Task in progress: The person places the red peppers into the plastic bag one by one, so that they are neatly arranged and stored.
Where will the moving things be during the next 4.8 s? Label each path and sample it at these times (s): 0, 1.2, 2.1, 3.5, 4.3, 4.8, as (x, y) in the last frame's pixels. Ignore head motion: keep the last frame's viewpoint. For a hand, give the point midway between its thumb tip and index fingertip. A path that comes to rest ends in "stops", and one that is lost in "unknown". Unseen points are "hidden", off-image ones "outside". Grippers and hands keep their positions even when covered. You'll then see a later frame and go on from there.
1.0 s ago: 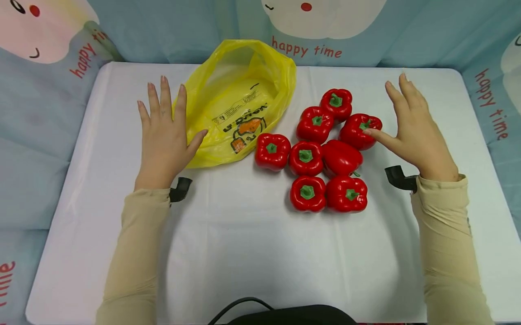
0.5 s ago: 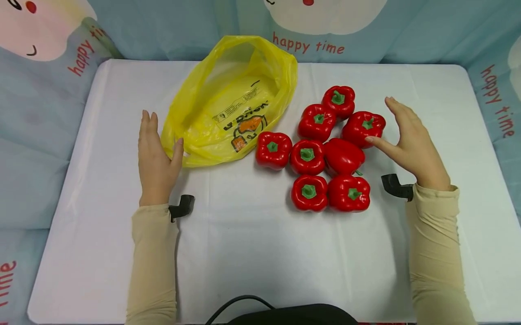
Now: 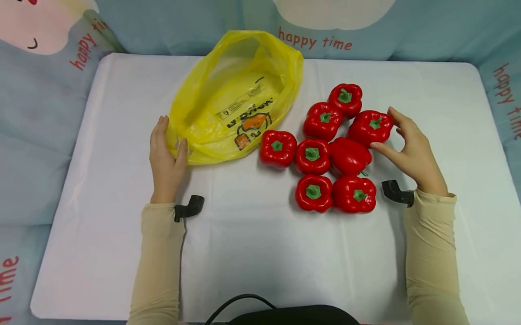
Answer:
red bell pepper: (370, 128) (370, 128) (371, 128) (398, 120) (326, 94) (229, 105)
right hand: (378, 125) (375, 126) (377, 128) (405, 122) (332, 99) (234, 112)

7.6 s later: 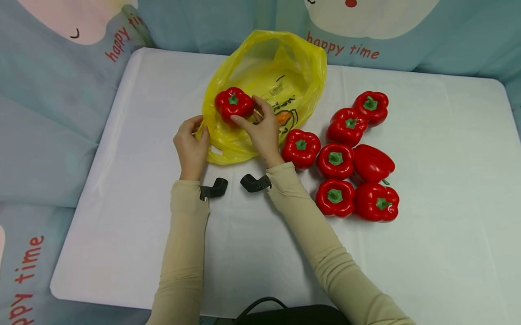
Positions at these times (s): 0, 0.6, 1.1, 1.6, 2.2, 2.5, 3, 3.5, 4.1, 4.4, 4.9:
red bell pepper: (234, 105) (234, 107) (235, 108) (229, 118) stops
right hand: (237, 104) (244, 105) (233, 108) (227, 111) (230, 111) (226, 113) (228, 112) (238, 113) (299, 138) (342, 151) (401, 181)

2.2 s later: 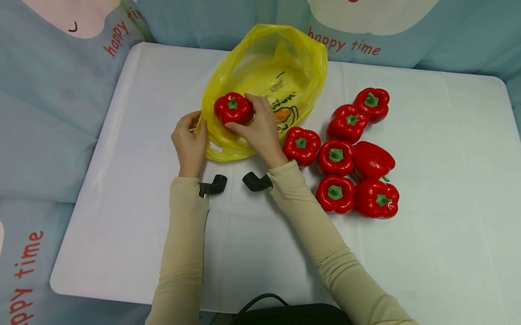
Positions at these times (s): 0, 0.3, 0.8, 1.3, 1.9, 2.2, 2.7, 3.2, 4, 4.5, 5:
red bell pepper: (377, 199) (377, 199) (377, 199) (377, 199) (377, 199) (377, 199) (377, 199) (377, 199) (377, 196) (379, 197) (396, 191)
right hand: (230, 107) (226, 109) (228, 108) (239, 110) (300, 134) (343, 148) (401, 178) (400, 193) (380, 198) (384, 198) (405, 192)

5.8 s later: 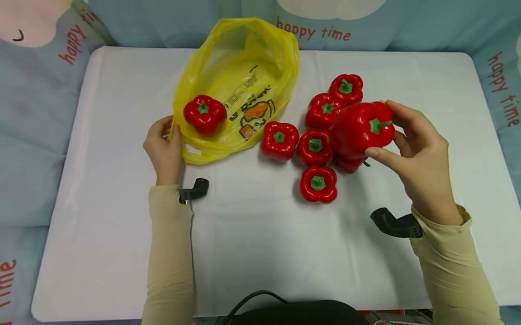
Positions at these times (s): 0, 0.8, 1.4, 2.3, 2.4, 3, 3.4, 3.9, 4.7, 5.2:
red bell pepper: (362, 130) (300, 82) (247, 73) (228, 65) (228, 61) (219, 80) (213, 81) (215, 82) (209, 84) (206, 86)
right hand: (376, 125) (306, 72) (246, 63) (223, 51) (222, 50) (212, 69) (206, 72) (210, 77) (211, 81) (213, 84)

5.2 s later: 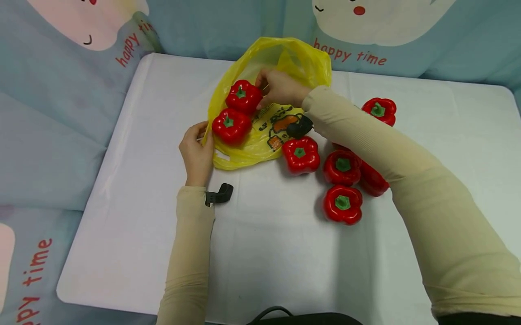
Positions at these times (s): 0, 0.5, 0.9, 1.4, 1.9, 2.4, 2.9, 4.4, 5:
right hand: (251, 95) (257, 92) (271, 83) (308, 80) (348, 91) (391, 97) (412, 102) (392, 106) (391, 105)

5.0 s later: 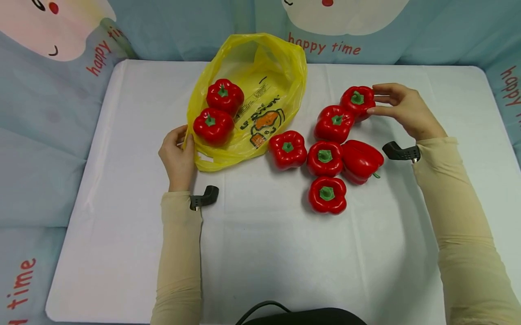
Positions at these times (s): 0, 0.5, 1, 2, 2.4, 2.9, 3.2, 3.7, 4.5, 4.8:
red bell pepper: (357, 102) (357, 102) (355, 102) (354, 100) (356, 99) (358, 91) (356, 85) (341, 67) (290, 64) (274, 64)
right hand: (366, 95) (366, 99) (357, 101) (356, 100) (356, 99) (362, 89) (361, 82) (350, 63) (299, 58) (282, 57)

